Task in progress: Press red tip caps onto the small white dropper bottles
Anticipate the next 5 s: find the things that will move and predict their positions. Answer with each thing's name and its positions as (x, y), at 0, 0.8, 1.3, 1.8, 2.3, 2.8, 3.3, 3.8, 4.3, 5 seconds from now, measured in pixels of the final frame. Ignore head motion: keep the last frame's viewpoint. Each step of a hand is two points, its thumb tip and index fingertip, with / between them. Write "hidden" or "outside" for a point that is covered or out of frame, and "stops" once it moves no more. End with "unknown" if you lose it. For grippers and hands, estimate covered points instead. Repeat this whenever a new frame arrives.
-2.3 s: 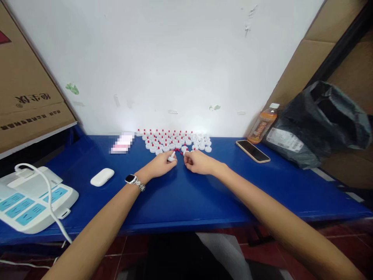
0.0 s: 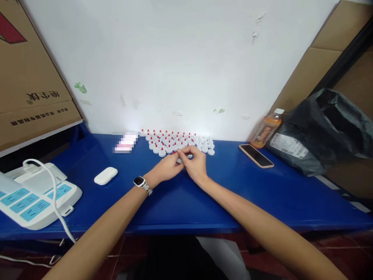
white dropper top: hidden hidden hidden hidden (202, 146) (183, 148) (167, 150) (169, 153) (171, 154) (178, 158)
left hand: (184, 162)/(186, 159) (188, 161)/(187, 156) (188, 162)/(186, 157) (181, 163)/(179, 158) (186, 163)/(182, 163) (185, 156)/(184, 145) (174, 152)/(168, 155) (177, 156)/(171, 158) (179, 156)/(175, 159) (185, 161)/(187, 156)
right hand: (181, 151)/(181, 154) (182, 150)/(184, 154) (184, 152)/(185, 154) (186, 156)/(182, 148) (201, 147)/(200, 142) (187, 147)/(186, 148) (186, 155)/(183, 155) (180, 156)/(180, 156) (182, 149)/(183, 150) (181, 150)/(183, 155)

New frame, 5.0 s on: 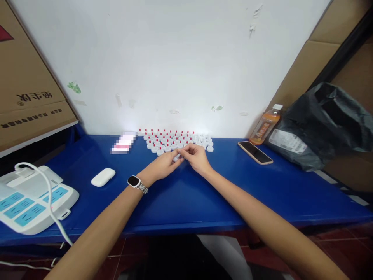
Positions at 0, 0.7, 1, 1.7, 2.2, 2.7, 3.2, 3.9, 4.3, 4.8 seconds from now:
white dropper top: (177, 157) (177, 158) (182, 163) (186, 157) (186, 157) (186, 157) hidden hidden hidden hidden
white dropper top: hidden hidden hidden hidden hidden (202, 146) (176, 153) (167, 152) (170, 153) (174, 155)
red tip cap: (180, 150) (180, 151) (182, 158) (187, 154) (187, 154) (187, 154) hidden hidden hidden hidden
left hand: (184, 160)/(185, 154) (184, 161)/(181, 154) (183, 169)/(177, 160) (182, 166)/(177, 162) (183, 162)/(178, 162) (184, 161)/(178, 163) (183, 158)/(181, 153) (175, 154)/(168, 157) (177, 156)/(170, 159) (181, 157)/(175, 161)
right hand: (179, 149)/(181, 154) (181, 154)/(184, 153) (185, 161)/(183, 159) (202, 142)/(202, 139) (203, 143)/(200, 143) (204, 145)/(201, 146) (179, 149)/(177, 152) (188, 147)/(185, 144) (181, 149)/(182, 149) (186, 149)/(185, 149)

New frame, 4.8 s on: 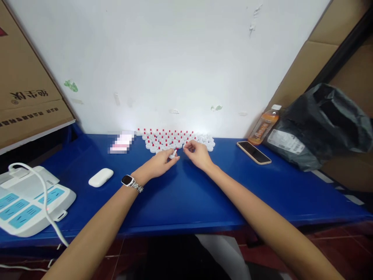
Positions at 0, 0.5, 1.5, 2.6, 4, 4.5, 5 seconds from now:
white dropper top: (173, 155) (179, 156) (180, 157) (189, 155) hidden hidden hidden
white dropper top: hidden hidden hidden (200, 142) (168, 153) (175, 154) (175, 155)
left hand: (180, 157)/(174, 161) (183, 159)/(183, 158) (184, 160)/(182, 160) (187, 163)/(184, 163) (175, 156)/(173, 157) (182, 157)/(183, 154) (182, 157)/(181, 156)
right hand: (185, 149)/(184, 149) (180, 149)/(181, 150) (180, 149)/(186, 153) (202, 140)/(201, 140) (178, 150)/(178, 150) stops

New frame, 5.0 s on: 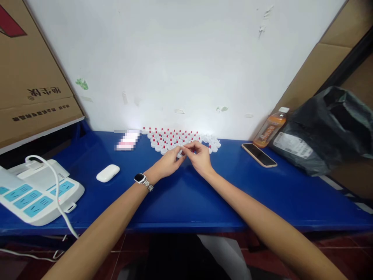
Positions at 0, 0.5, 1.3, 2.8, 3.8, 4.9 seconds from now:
white dropper top: (180, 154) (180, 154) (193, 156) (193, 156) hidden hidden
white dropper top: hidden hidden hidden (214, 146) (161, 147) (169, 152)
red tip cap: (183, 147) (184, 148) (193, 153) (193, 153) hidden hidden
left hand: (187, 156)/(185, 155) (187, 155)/(183, 150) (187, 155)/(182, 141) (192, 160)/(192, 158) (167, 149)/(162, 152) (176, 156)/(170, 157)
right hand: (183, 148)/(184, 149) (186, 144)/(186, 151) (192, 143)/(193, 143) (215, 148)/(214, 146) (171, 158)/(173, 157) (178, 161)/(179, 162)

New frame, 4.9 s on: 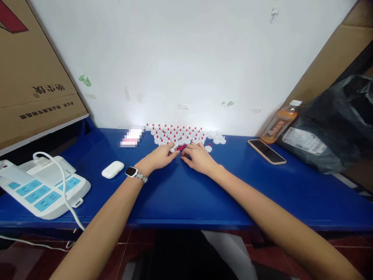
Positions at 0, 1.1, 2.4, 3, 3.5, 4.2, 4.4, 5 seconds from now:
white dropper top: (173, 149) (184, 151) (184, 153) (197, 151) (201, 144) hidden hidden hidden
white dropper top: hidden hidden hidden hidden hidden (219, 134) (215, 136) (192, 140)
red tip cap: (182, 154) (187, 145) (187, 146) (198, 146) hidden hidden hidden hidden
left hand: (180, 152)/(174, 154) (190, 154)/(188, 153) (191, 156)/(190, 146) (188, 163)/(184, 159) (189, 162)/(184, 159) (207, 162)/(201, 164) (209, 161)/(203, 164) (199, 141)/(196, 148)
right hand: (182, 158)/(183, 159) (187, 143)/(188, 145) (187, 148)/(192, 148) (198, 150)/(200, 149) (201, 145)/(203, 144) (218, 135)/(217, 133) (213, 135)/(214, 136) (199, 144)/(197, 144)

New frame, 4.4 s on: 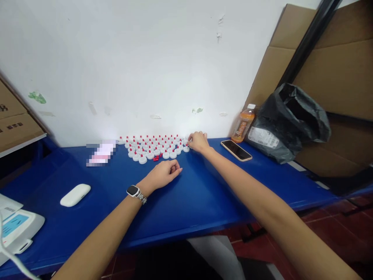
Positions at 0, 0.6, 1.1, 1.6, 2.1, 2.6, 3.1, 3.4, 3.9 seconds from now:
white dropper top: (189, 142) (162, 152) (142, 162) (152, 166) (159, 171) (159, 172) (174, 162) stops
red tip cap: hidden hidden hidden (159, 157) (159, 164) (167, 160) (173, 157) stops
left hand: (183, 169)/(179, 173) (170, 151)/(169, 158) (150, 161)/(144, 169) (159, 168)/(154, 172) (164, 175)/(163, 175) (167, 172)/(166, 173) (170, 174)/(165, 172) (170, 174)/(164, 178) (170, 173)/(165, 177)
right hand: (189, 142)/(189, 142) (171, 154)/(169, 154) (160, 160)/(161, 158) (161, 158)/(161, 158) (158, 165)/(163, 164) (156, 164)/(166, 167) (173, 159)/(175, 158) (192, 145)/(192, 140) (192, 145)/(192, 145)

